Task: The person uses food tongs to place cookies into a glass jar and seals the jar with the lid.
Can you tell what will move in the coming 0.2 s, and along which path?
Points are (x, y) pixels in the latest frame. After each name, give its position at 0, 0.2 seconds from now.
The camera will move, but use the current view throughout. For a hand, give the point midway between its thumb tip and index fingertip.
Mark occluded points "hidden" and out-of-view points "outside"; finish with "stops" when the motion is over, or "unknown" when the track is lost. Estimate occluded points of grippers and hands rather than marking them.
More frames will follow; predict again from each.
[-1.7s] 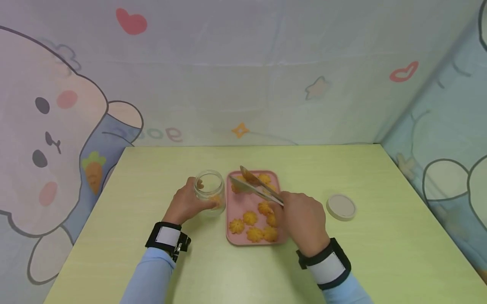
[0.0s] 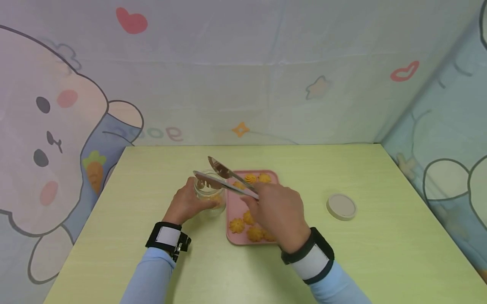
metal food tongs: (230, 181) (239, 176)

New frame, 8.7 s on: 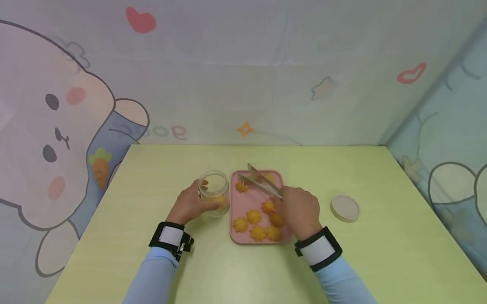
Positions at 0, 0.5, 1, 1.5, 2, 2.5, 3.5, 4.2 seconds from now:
metal food tongs: (263, 183) (254, 187) (251, 188) (256, 194) (257, 197) (262, 198) (268, 188) (252, 177)
yellow flower-shaped cookie: (241, 187) (241, 187) (241, 184) (244, 187) (245, 190) (248, 189) (252, 176) (231, 166)
right hand: (280, 198) (273, 203) (270, 205) (273, 210) (275, 211) (279, 212) (285, 203) (274, 197)

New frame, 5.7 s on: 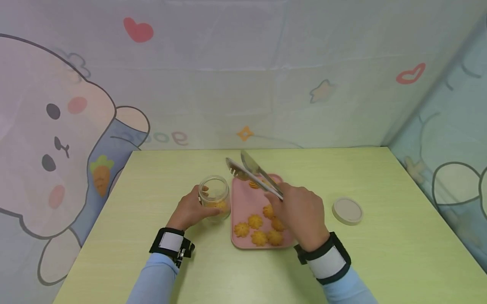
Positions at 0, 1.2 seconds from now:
metal food tongs: (257, 177) (265, 184)

